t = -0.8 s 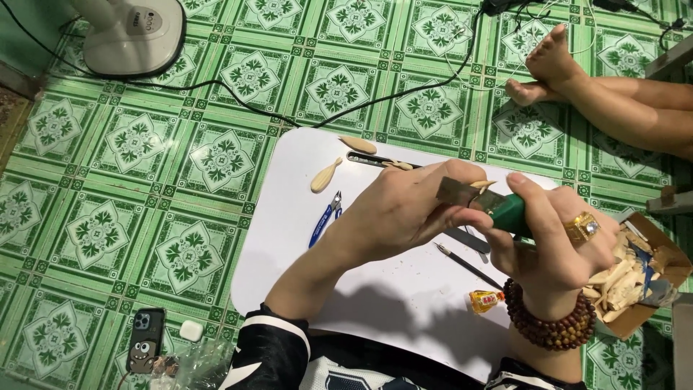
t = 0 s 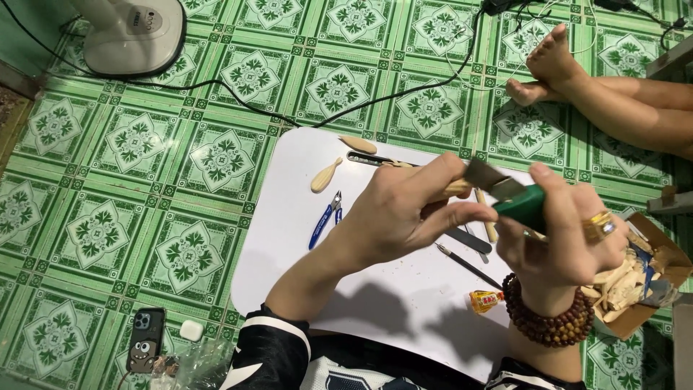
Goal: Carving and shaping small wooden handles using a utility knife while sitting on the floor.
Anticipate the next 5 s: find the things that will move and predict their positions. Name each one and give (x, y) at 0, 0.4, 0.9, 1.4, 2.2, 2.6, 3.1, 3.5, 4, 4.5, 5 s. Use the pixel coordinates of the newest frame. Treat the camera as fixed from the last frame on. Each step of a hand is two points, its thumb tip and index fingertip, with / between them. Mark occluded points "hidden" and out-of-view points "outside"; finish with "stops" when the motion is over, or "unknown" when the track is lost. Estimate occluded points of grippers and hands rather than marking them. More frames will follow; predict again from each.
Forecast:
green-handled utility knife: (518, 200) (496, 210) (489, 207) (497, 202) (494, 204) (492, 205) (502, 196) (497, 201) (502, 199) (560, 201) (497, 209)
small pointed wooden piece: (456, 188) (462, 182) (462, 180) (472, 170) (473, 174) (470, 173) (474, 170) (477, 167) (478, 174) (460, 171) (455, 180)
left hand: (486, 216)/(479, 183) (480, 228)/(473, 192) (466, 216)/(456, 185) (480, 214)/(478, 176) (478, 208)/(465, 189) (479, 214)/(471, 162) (487, 199)/(466, 177) (488, 209)/(481, 152) (488, 206)/(473, 180) (460, 185)/(472, 162) (480, 229)/(465, 188)
right hand: (506, 207)/(542, 160) (483, 222)/(497, 174) (479, 211)/(502, 173) (475, 206)/(504, 169) (475, 204)/(513, 170) (472, 207)/(502, 176) (485, 193)/(526, 163) (476, 206)/(506, 166) (483, 200)/(522, 163) (536, 215)/(558, 162) (480, 218)/(496, 173)

